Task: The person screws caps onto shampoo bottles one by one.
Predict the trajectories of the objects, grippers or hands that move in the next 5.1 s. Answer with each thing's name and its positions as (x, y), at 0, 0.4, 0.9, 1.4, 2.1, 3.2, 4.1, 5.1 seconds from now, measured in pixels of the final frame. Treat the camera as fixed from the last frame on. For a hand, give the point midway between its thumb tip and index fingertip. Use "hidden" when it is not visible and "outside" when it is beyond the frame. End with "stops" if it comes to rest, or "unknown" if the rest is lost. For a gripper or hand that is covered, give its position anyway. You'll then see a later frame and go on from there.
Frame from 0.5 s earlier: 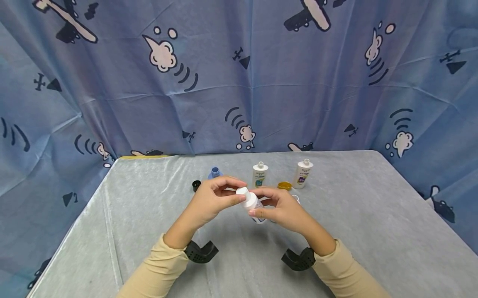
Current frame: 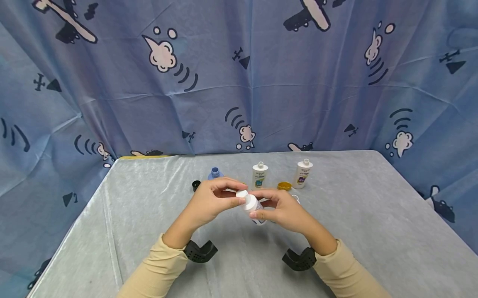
small white bottle with blue label: (255, 209) (255, 209) (251, 209) (245, 210) (238, 206) (235, 211) stops
right hand: (255, 205) (255, 204) (253, 203) (255, 197) (259, 193) (268, 189) (290, 183) (309, 179)

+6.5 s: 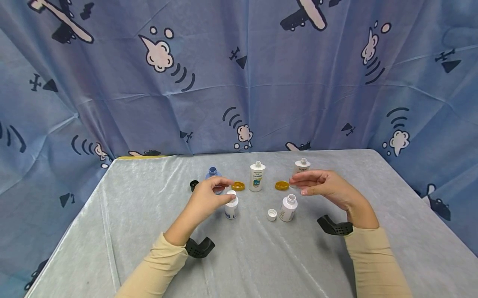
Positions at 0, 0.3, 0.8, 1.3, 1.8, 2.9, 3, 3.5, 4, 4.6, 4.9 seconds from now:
small white bottle with pale label: (289, 209) (289, 209) (289, 209) (289, 209) (289, 209) (289, 209) (289, 209) (288, 207) (288, 207) (289, 199) (289, 198)
white screw cap: (272, 214) (272, 214) (272, 214) (272, 214) (272, 214) (272, 214) (272, 214) (272, 214) (272, 214) (273, 205) (274, 199)
left hand: (243, 191) (244, 189) (256, 193) (275, 204) (283, 204) (285, 211) (285, 212) (285, 214) (284, 215) (285, 205) (286, 199)

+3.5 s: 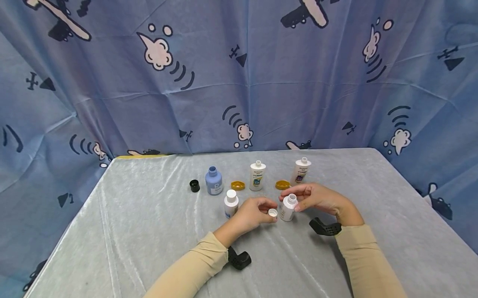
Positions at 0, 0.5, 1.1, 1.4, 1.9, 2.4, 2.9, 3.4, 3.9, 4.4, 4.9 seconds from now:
small white bottle with pale label: (289, 208) (288, 208) (289, 199) (289, 198) (289, 198) (290, 199) (289, 202) stops
white screw cap: (273, 214) (272, 214) (273, 205) (275, 200) (271, 189) stops
left hand: (285, 213) (285, 215) (285, 205) (286, 199) (282, 189) (278, 185) (279, 185) (277, 184) (279, 186) (280, 188) (279, 182)
right hand: (294, 202) (293, 204) (294, 196) (295, 194) (293, 193) (292, 193) (290, 197) (288, 199) stops

